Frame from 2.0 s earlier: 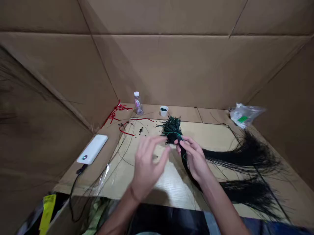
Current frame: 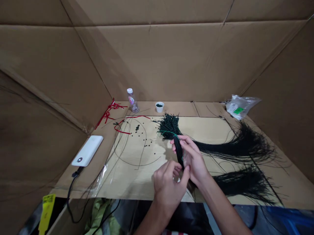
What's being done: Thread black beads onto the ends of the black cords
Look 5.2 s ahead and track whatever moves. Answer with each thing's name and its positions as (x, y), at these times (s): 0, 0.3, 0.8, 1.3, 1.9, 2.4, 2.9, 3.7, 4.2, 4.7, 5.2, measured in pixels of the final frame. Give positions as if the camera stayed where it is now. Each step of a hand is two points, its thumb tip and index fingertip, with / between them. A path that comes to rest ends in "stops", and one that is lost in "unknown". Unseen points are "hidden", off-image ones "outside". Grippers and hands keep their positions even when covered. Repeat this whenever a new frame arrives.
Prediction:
black beaded cord bundle with green tie: (183, 164) (183, 163) (183, 163) (185, 162) (190, 167) (188, 168) (187, 166) (186, 168) (185, 169) (184, 173) (178, 168)
left hand: (184, 167)/(183, 173) (180, 165)/(182, 173) (183, 166)/(183, 179) (186, 181)/(188, 188) (174, 155)/(173, 157) (179, 139)/(172, 144) (169, 137)/(166, 140) (174, 138)/(170, 144) (172, 142)/(167, 146) (162, 142)/(160, 144) (161, 146)/(157, 150)
right hand: (179, 140)/(179, 140) (179, 140)/(180, 138) (179, 138)/(180, 136) (179, 136)/(180, 134) (183, 141)/(182, 139) (180, 148)/(179, 146) (184, 146)/(182, 146) (187, 147)/(185, 145) (182, 149)/(180, 149) (173, 149)/(173, 152) (165, 147)/(166, 149)

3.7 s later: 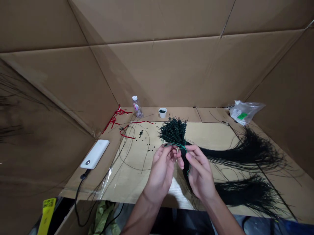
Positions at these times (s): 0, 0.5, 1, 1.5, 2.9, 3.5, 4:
black beaded cord bundle with green tie: (186, 172) (185, 173) (185, 177) (180, 173) (184, 159) (174, 159) (129, 134)
left hand: (175, 143)/(172, 149) (173, 147)/(169, 151) (164, 147)/(162, 149) (164, 151)/(160, 154) (169, 140)/(178, 144) unknown
right hand: (187, 152)/(185, 150) (182, 154)/(181, 154) (174, 154)/(174, 156) (168, 151)/(168, 153) (193, 180)/(196, 190) outside (216, 194)/(214, 185)

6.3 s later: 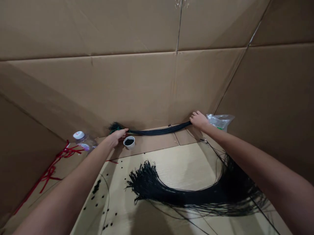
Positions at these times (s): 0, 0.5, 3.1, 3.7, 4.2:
black beaded cord bundle with green tie: (155, 132) (159, 138) (157, 141) stops
small bunch of black beaded cords: hidden hidden hidden outside (170, 225)
left hand: (131, 129)/(129, 131) (128, 134)/(124, 137) outside (142, 215)/(145, 211) (150, 234)/outside
right hand: (190, 125)/(189, 121) (193, 128)/(188, 119) outside outside (180, 220)/(177, 222)

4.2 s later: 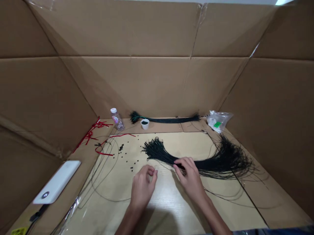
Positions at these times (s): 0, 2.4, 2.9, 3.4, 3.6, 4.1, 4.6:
small bunch of black beaded cords: (169, 168) hidden outside (163, 222) (161, 201) (177, 185) (168, 168)

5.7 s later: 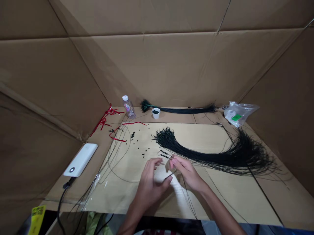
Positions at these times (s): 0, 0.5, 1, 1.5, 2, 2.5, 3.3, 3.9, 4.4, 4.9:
small bunch of black beaded cords: (178, 167) (173, 171) (172, 187) (161, 176) (169, 220) (174, 183) (198, 180) (172, 179) (166, 206) (166, 205)
left hand: (168, 176)/(164, 162) (163, 174)/(166, 175) (161, 190)/(163, 196) (106, 181)/(105, 184) (157, 219)/(161, 226) (166, 173)/(169, 169) (168, 136)/(169, 138) (162, 175)/(164, 179) (159, 207)/(160, 211) (121, 200)/(117, 210)
right hand: (172, 158)/(172, 170) (167, 163)/(168, 174) (166, 185)/(170, 199) (216, 183)/(219, 194) unknown

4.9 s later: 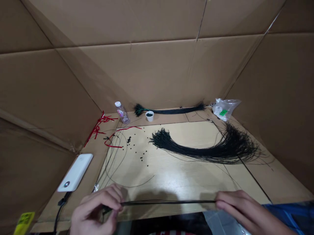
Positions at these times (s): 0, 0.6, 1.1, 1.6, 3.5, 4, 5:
small bunch of black beaded cords: (168, 202) (165, 204) (185, 177) (195, 168) (148, 215) (171, 192) (195, 170)
left hand: (123, 204)/(121, 214) (155, 209)/(157, 209) (163, 137)/(166, 137) (163, 136)/(163, 138) (138, 210)/(135, 219) (161, 192)/(159, 194) (165, 131)/(165, 133)
right hand: (221, 210)/(215, 205) (166, 209)/(160, 214) (182, 172)/(181, 189) (194, 160)/(190, 176) (230, 189)/(223, 181) (172, 190)/(175, 215) (195, 168)/(195, 186)

